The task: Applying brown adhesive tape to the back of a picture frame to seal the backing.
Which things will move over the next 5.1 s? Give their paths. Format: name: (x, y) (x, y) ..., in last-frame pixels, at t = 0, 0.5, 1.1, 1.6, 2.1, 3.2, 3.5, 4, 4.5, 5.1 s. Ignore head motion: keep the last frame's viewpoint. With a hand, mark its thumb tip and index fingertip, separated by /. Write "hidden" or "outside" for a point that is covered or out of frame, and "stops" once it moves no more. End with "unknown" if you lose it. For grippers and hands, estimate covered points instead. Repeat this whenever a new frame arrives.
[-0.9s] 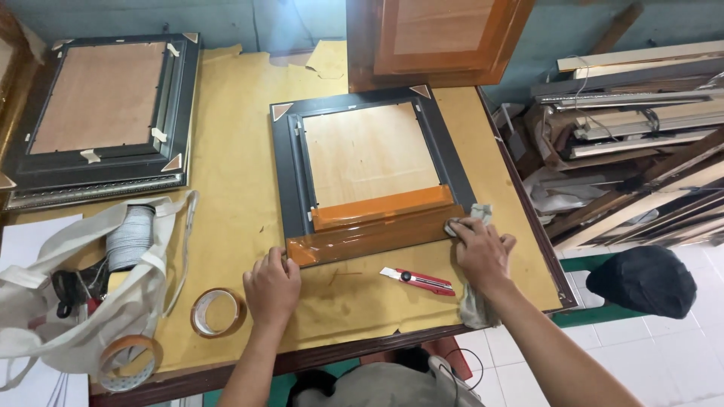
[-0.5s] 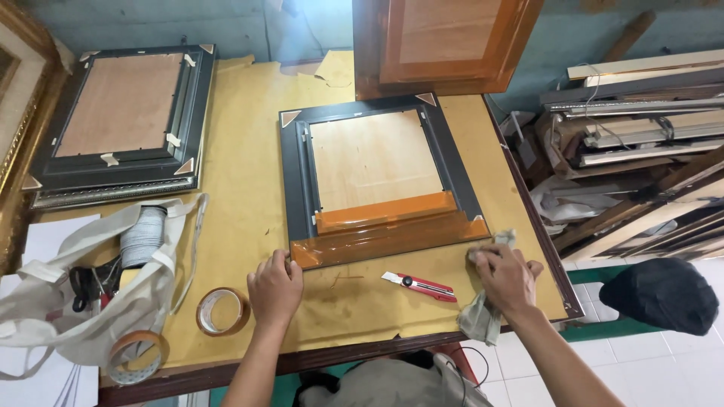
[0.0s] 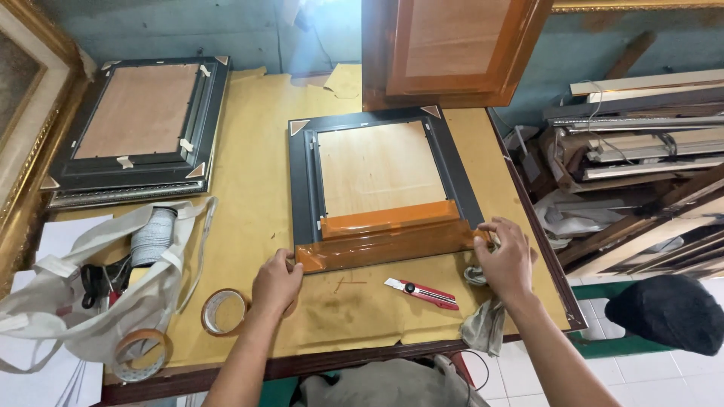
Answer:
black picture frame with brown tape strips: (382, 185) (383, 186) (383, 184) (380, 163) (401, 132) (496, 117) (511, 126) (448, 100) (374, 88) (384, 166)
left hand: (299, 266)/(293, 259) (309, 234)/(287, 229) (302, 205)/(289, 218) (279, 209)/(282, 232) (268, 133)/(262, 168) (442, 45)/(402, 61) (422, 72)/(379, 74) (285, 22)/outside (221, 99)/(230, 112) (260, 193)/(256, 191)
right hand: (479, 241)/(481, 233) (460, 211)/(476, 202) (473, 178)/(484, 195) (494, 181)/(478, 202) (499, 186)/(477, 185) (455, 64)/outside (420, 77)/(489, 25) outside (545, 37)/(513, 58) (505, 149)/(492, 146)

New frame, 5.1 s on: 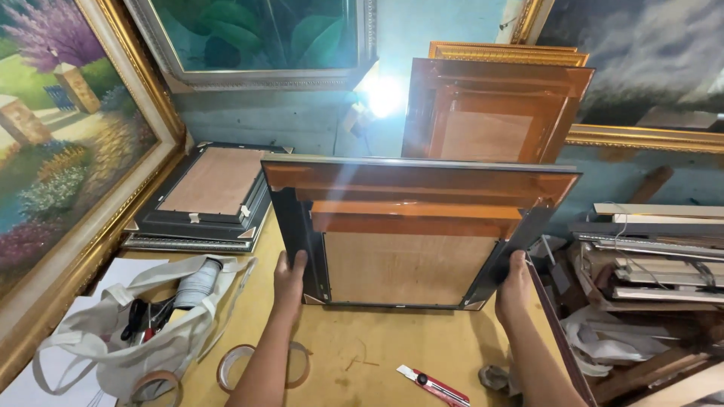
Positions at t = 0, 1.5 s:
black picture frame with brown tape strips: (409, 249) (386, 271)
left hand: (299, 255)/(296, 254) (310, 290)/(286, 270)
right hand: (520, 248)/(510, 244) (468, 295)/(473, 290)

